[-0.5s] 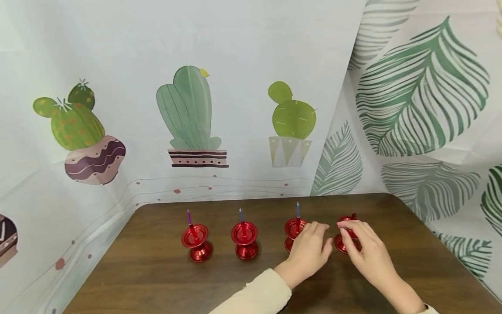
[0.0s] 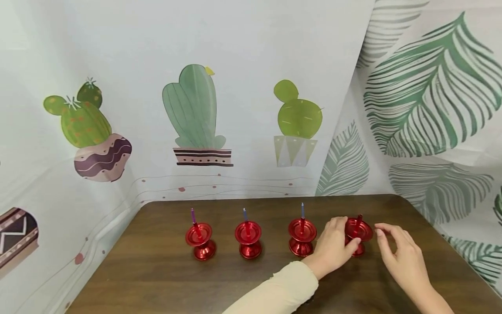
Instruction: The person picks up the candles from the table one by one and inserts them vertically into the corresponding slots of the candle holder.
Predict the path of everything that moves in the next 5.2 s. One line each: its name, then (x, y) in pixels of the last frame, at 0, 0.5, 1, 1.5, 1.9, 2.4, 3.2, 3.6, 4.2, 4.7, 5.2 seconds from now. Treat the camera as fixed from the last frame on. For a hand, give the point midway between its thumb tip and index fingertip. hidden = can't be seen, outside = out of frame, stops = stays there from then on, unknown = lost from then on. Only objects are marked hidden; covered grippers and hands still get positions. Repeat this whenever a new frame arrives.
thin purple candle: hidden hidden (387, 263) (384, 264) (381, 265) (381, 267) (384, 224) (371, 205) (364, 202) (363, 208) (361, 208)
right hand: (379, 231) (385, 245) (386, 262) unknown

